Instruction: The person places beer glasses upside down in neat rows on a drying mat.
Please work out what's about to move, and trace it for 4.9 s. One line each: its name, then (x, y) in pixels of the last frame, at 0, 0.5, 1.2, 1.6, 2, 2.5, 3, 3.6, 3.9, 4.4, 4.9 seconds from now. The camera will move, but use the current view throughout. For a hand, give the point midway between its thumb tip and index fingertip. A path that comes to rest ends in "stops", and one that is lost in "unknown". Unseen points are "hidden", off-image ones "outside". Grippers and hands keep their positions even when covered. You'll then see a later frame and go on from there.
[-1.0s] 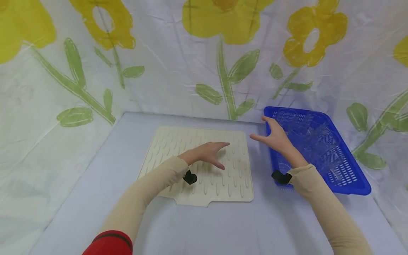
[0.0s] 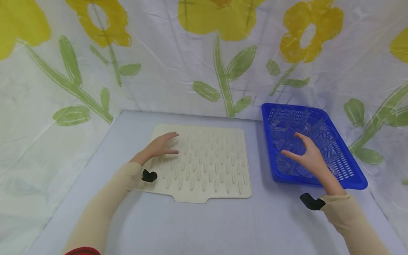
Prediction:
clear glass beer mug: (295, 157) (295, 157) (295, 157) (295, 157) (295, 157) (295, 157) (295, 157) (295, 157) (296, 154) (299, 149) (301, 139)
left hand: (176, 143) (157, 139) (153, 141) stops
right hand: (289, 141) (294, 144) (296, 145) (297, 144) (300, 142) (299, 143) (295, 144) (295, 146) (295, 146) (303, 140) (311, 130)

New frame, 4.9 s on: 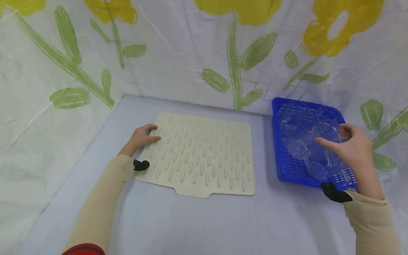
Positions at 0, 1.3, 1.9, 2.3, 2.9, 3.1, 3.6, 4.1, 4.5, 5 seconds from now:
clear glass beer mug: (314, 140) (281, 141) (257, 143) (245, 142) (234, 144) (231, 143) (228, 143) (227, 141) (225, 141) (224, 140)
right hand: (328, 132) (298, 130) (272, 132) (260, 138) (251, 143) (249, 142) (244, 143) stops

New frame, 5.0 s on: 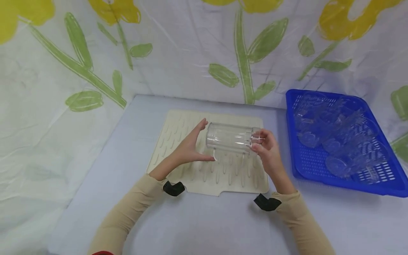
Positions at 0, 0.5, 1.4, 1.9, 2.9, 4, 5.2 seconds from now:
clear glass beer mug: (232, 138) (230, 141) (228, 144) (226, 142) (221, 142) (217, 141) (185, 112)
left hand: (208, 139) (208, 138) (205, 138) (205, 132) (216, 132) (214, 131) (181, 101)
right hand: (251, 139) (249, 141) (244, 149) (238, 154) (222, 158) (219, 151) (243, 159)

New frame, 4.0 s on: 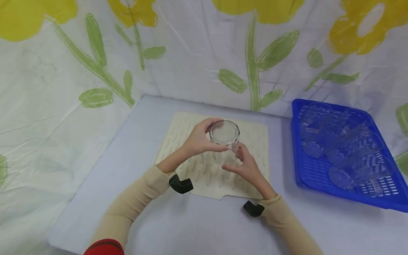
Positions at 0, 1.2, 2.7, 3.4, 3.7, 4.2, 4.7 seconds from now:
clear glass beer mug: (224, 144) (193, 115) (183, 109) stops
left hand: (222, 134) (190, 104) (178, 98) (177, 100) (176, 101) (179, 103) (179, 103)
right hand: (225, 154) (248, 163) (247, 168) (243, 169) (243, 168) (252, 164) (280, 158)

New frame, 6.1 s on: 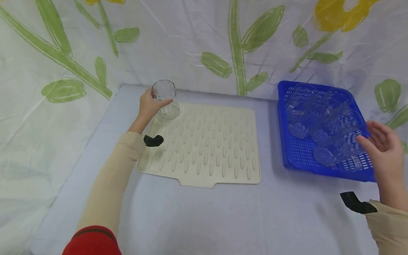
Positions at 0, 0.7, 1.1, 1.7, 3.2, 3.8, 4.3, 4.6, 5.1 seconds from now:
clear glass beer mug: (339, 149) (339, 149) (339, 149) (339, 149) (344, 145) (348, 144) (344, 138) (341, 136) (333, 134)
right hand: (363, 132) (364, 135) (363, 137) (357, 144) (361, 142) (364, 137) (361, 130) (359, 128) (351, 124)

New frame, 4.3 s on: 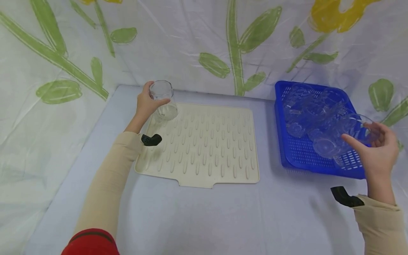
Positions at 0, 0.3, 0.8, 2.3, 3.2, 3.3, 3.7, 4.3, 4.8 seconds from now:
clear glass beer mug: (342, 137) (340, 135) (334, 133) (284, 133) (248, 138) (245, 138) (240, 141) (235, 138) (232, 136)
left hand: (158, 90) (158, 90) (158, 90) (158, 90) (158, 91) (158, 91) (157, 91) (153, 88) (181, 111)
right hand: (356, 129) (355, 127) (348, 123) (293, 125) (253, 132) (251, 131) (246, 133) (240, 130) (238, 128)

